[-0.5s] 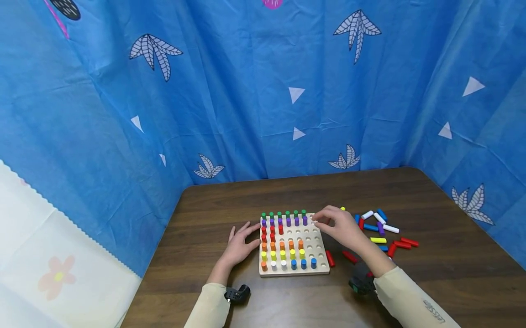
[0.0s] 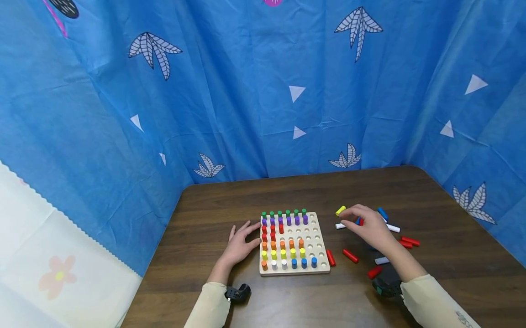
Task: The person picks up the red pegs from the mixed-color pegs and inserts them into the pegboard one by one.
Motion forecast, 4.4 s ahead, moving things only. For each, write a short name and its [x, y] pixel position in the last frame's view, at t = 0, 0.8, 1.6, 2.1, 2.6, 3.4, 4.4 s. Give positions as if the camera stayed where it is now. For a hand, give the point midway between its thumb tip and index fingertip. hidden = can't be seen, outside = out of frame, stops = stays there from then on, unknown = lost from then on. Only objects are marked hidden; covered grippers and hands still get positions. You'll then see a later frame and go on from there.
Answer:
red peg: [362, 221] [362, 221] [362, 221] [362, 223] [362, 223] [360, 218] [352, 213]
right hand: [342, 221] [362, 221] [363, 224] [363, 224] [363, 224] [361, 220] [355, 216]

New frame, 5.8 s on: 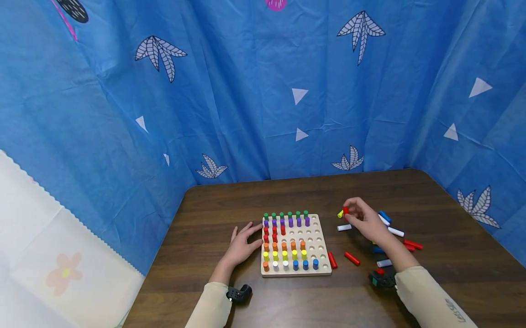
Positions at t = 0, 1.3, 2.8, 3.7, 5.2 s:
red peg: [346, 213] [325, 215] [293, 226] [284, 235] [283, 238]
right hand: [346, 212] [325, 213] [292, 228] [282, 238] [283, 237]

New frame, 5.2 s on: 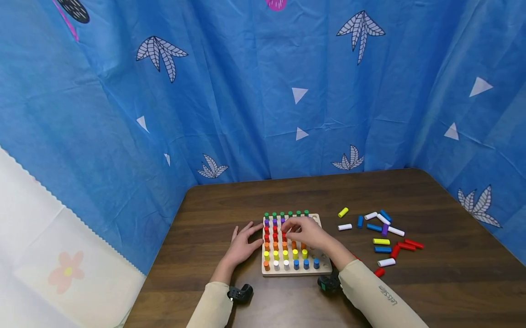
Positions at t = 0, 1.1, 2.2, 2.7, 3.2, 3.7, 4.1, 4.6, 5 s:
right hand: [283, 236] [303, 228] [332, 243] [337, 249] [334, 255] [332, 258] [332, 261] [332, 260] [333, 254]

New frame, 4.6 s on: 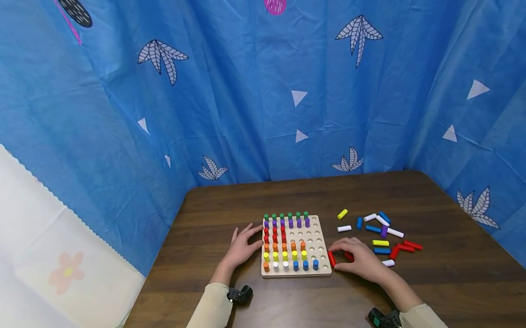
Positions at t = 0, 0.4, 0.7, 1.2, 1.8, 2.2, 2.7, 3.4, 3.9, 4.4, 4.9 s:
red peg: [332, 260] [333, 254] [334, 246] [335, 236] [335, 229] [334, 227] [329, 227] [324, 226] [316, 226] [304, 226] [296, 228]
right hand: [331, 261] [332, 255] [334, 247] [336, 237] [336, 231] [334, 228] [329, 225] [324, 225] [316, 225] [304, 226] [296, 229]

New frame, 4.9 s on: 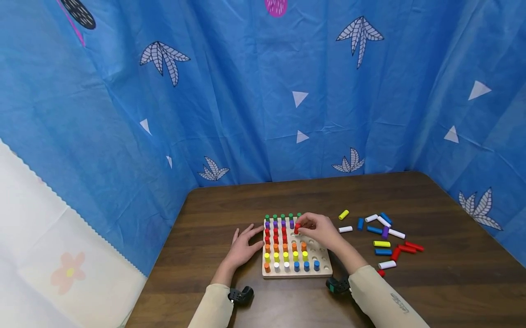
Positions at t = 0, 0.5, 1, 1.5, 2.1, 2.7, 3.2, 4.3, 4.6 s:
right hand: [297, 229] [293, 230] [292, 232] [293, 231] [297, 229] [313, 230] [334, 229] [379, 236] [390, 237]

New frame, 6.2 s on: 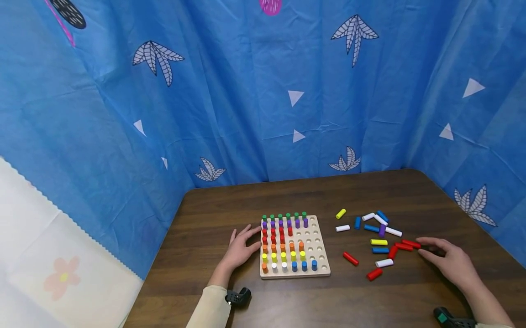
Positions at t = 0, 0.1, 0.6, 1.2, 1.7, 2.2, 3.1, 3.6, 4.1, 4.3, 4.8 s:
red peg: [411, 243] [411, 243] [412, 244] [412, 244] [413, 239] [409, 233] [389, 227] [378, 224] [364, 223] [358, 223] [343, 224]
right hand: [421, 246] [421, 246] [420, 246] [420, 245] [423, 240] [417, 233] [395, 224] [380, 221] [365, 219] [359, 220] [344, 221]

